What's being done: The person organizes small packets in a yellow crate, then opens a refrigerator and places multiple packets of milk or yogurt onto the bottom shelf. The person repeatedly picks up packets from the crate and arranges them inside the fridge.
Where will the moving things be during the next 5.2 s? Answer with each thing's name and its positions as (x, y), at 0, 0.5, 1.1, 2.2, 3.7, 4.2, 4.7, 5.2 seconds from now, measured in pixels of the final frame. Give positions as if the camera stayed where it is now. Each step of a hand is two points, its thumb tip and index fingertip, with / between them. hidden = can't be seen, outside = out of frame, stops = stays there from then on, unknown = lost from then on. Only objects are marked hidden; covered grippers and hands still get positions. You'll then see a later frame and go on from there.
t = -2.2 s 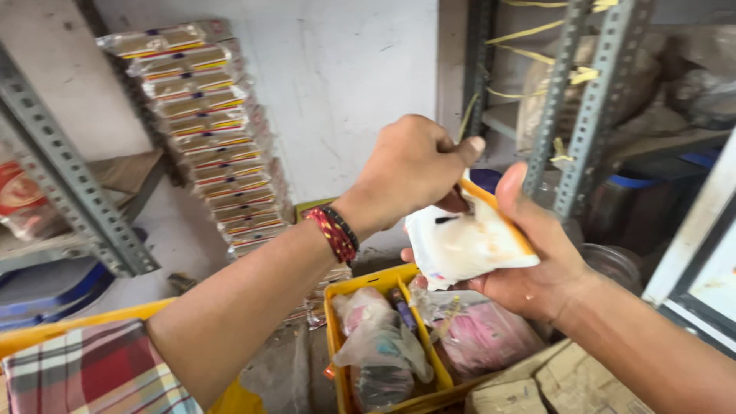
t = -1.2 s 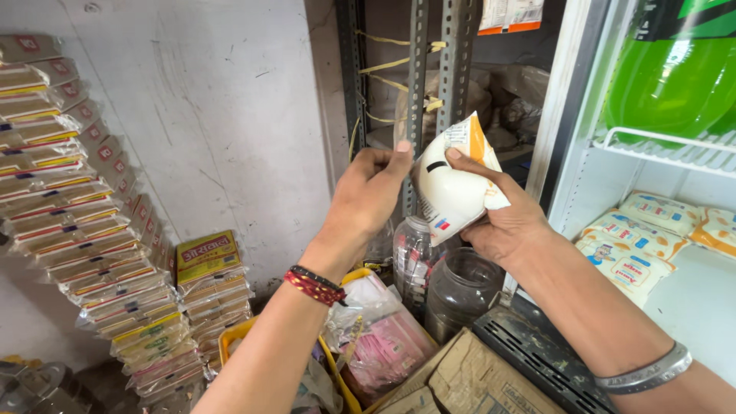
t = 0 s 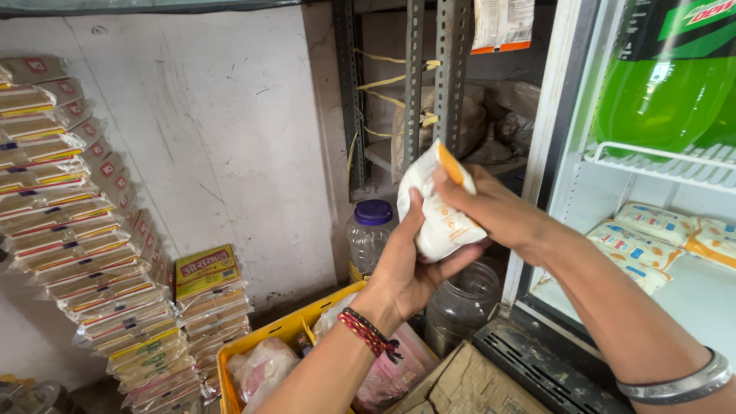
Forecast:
white and orange milk packet: (440, 205) (450, 238) (415, 246) (430, 259) (511, 295) (715, 270) (723, 262) (710, 263)
left hand: (411, 194)/(447, 201) (411, 200)/(435, 217) (397, 230)/(415, 227) (419, 234)/(417, 247) (498, 265)/(505, 279) (606, 293)/(611, 301) (608, 310)/(617, 316) (577, 310)/(585, 316)
right hand: (446, 180)/(427, 194) (472, 252)/(455, 220) (446, 243)/(451, 197) (445, 231)/(428, 257) (509, 340)/(517, 267) (715, 288)/(721, 261) (673, 273)/(719, 248) (664, 248)/(682, 240)

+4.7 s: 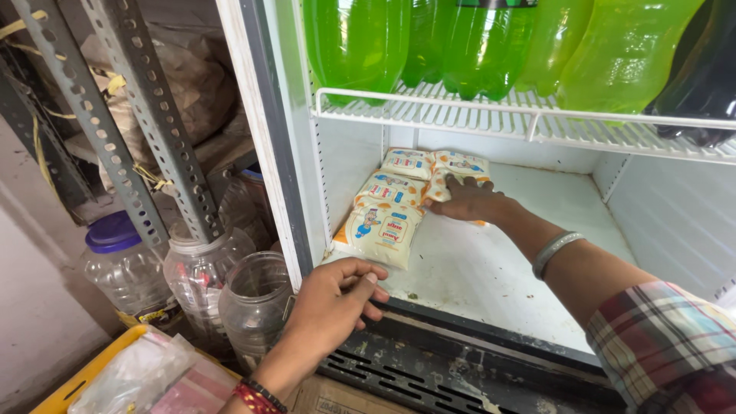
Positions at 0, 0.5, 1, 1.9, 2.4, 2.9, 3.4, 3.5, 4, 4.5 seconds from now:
left hand: (371, 278)/(382, 279) (342, 292)/(354, 293) (105, 404)/(126, 383) unknown
right hand: (423, 209)/(448, 176) (410, 190)/(424, 178) (251, 361)/(295, 347) unknown

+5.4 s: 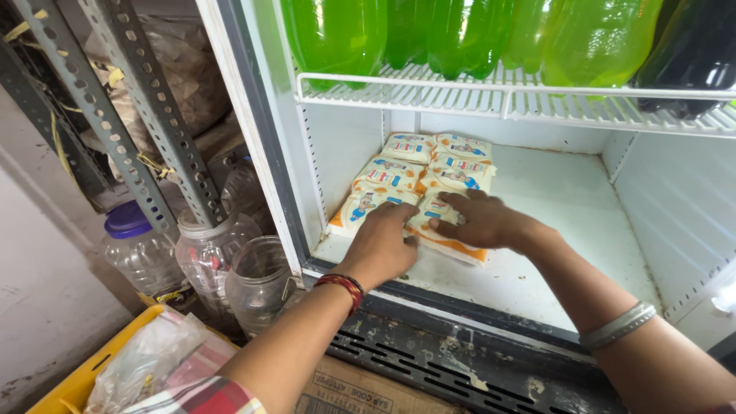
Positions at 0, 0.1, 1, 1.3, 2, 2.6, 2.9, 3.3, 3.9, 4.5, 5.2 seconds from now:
white and orange milk packet: (449, 228) (447, 225) (446, 213) (440, 213) (452, 218) stops
white and orange milk packet: hidden hidden hidden hidden hidden hidden hidden hidden outside (142, 273) (195, 260)
left hand: (408, 236)/(411, 211) (405, 242)/(405, 221) (389, 246)/(395, 223) (381, 243)/(381, 225) (204, 351)/(186, 247) unknown
right hand: (429, 227)/(441, 192) (432, 223)/(440, 193) (405, 218)/(425, 192) (400, 219)/(420, 193) (207, 317)/(210, 302) unknown

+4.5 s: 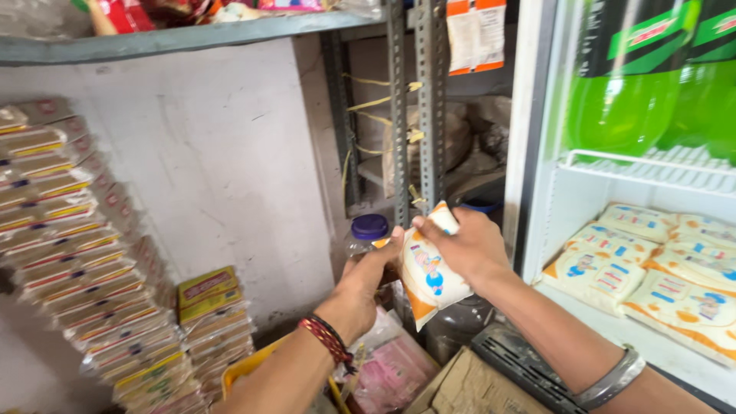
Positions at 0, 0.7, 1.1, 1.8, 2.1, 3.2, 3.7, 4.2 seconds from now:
white and orange milk packet: (430, 267) (449, 269) (451, 266) (609, 294) (684, 277) outside outside outside
left hand: (402, 227)/(410, 249) (435, 232)/(422, 258) (435, 224)/(423, 252) (600, 252)/(576, 276) (677, 228)/(661, 260) (681, 295)/(657, 243) outside outside
right hand: (414, 221)/(430, 229) (450, 223)/(469, 251) (455, 213)/(454, 241) (590, 361)/(626, 247) (664, 307)/(694, 240) outside outside outside

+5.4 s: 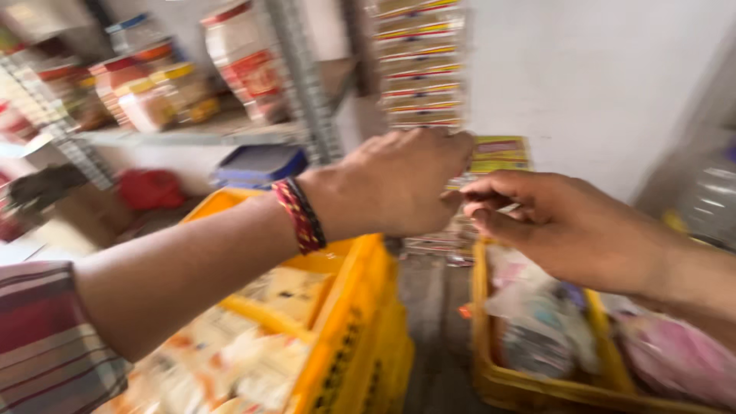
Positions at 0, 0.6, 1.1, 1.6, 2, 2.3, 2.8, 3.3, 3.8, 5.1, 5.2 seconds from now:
white and orange milk packet: (285, 294) (286, 290) (248, 221) (469, 96) outside outside outside outside outside hidden hidden
left hand: (452, 205)/(453, 169) (311, 283)/(301, 270) (287, 187)/(275, 177) (530, 41)/(509, 29) outside outside outside outside outside unknown
right hand: (474, 223)/(454, 206) (281, 234)/(281, 223) (273, 202)/(280, 178) (471, 117)/(470, 97) outside outside outside outside outside unknown

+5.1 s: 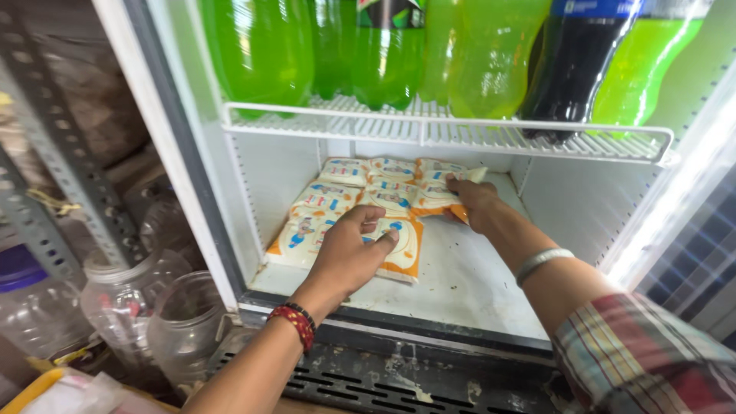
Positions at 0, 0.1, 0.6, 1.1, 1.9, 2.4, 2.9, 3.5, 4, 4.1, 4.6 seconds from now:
white and orange milk packet: hidden hidden hidden hidden hidden hidden hidden hidden outside outside (95, 277)
left hand: (395, 237)/(381, 215) (401, 237)/(388, 217) (370, 248)/(370, 237) (368, 251)/(367, 242) outside unknown
right hand: (447, 176)/(464, 185) (443, 176)/(479, 165) (414, 208)/(414, 188) (414, 207)/(414, 187) outside unknown

